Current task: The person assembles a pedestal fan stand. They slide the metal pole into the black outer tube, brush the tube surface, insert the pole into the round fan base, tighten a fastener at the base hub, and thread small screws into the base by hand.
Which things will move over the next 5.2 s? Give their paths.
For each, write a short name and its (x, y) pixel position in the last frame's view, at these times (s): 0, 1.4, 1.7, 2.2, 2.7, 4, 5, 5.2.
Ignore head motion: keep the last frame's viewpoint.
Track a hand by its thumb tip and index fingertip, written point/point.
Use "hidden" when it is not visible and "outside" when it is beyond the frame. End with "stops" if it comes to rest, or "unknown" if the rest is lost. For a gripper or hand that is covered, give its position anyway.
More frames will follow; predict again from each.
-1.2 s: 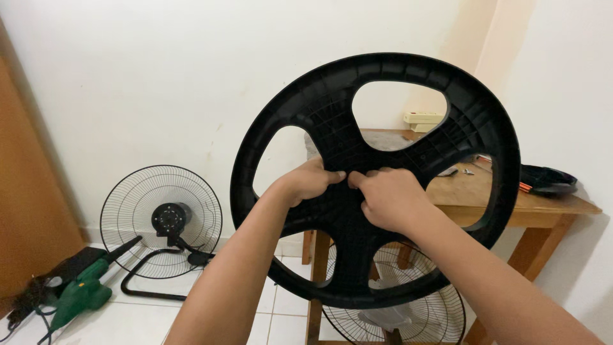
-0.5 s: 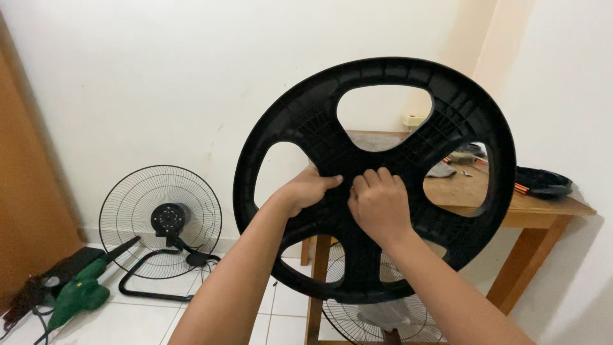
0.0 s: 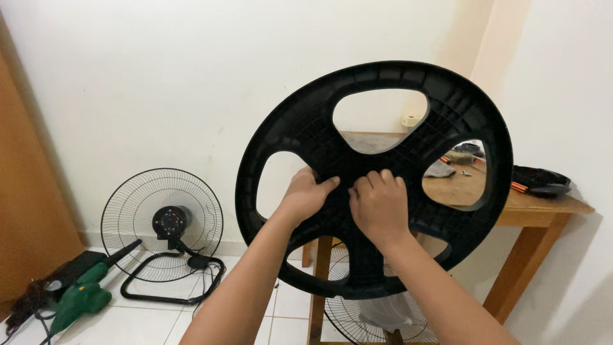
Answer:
round black fan base with pole: (359, 188) (357, 190) (359, 189) (357, 189) (357, 187) (356, 199) (327, 236) (327, 236)
left hand: (337, 180)/(331, 173) (317, 198)/(314, 190) (318, 197)/(314, 190) (317, 197)/(313, 190) (317, 198)/(313, 191) (388, 46)/(371, 28) (394, 241)/(370, 244) (401, 244)/(382, 253)
right hand: (354, 191)/(358, 192) (352, 195)/(353, 191) (352, 196)/(356, 193) (350, 196)/(359, 190) (348, 197)/(358, 191) (472, 141)/(454, 149) (450, 209)/(450, 210) (446, 214)/(450, 212)

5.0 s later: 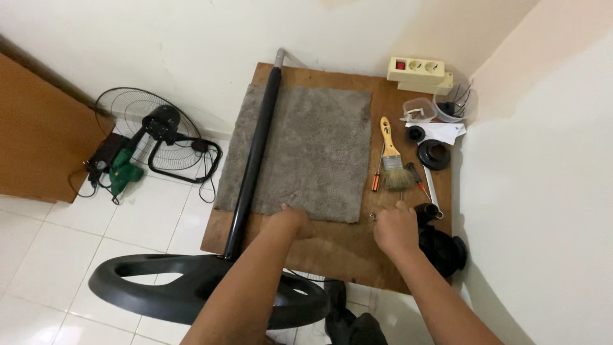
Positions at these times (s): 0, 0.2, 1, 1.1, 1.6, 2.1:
small silver screw: (374, 218) (372, 220) (374, 204) (358, 202) (273, 249) (256, 273)
left hand: (312, 235)/(301, 221) (319, 237)/(310, 229) (311, 241)/(301, 220) (314, 233)/(300, 221) (91, 297)/(71, 288) (258, 295)/(247, 279)
right hand: (378, 220)/(380, 218) (373, 222)/(380, 220) (376, 202)/(374, 199) (364, 200)/(361, 198) (274, 239)/(273, 246) (257, 254)/(253, 265)

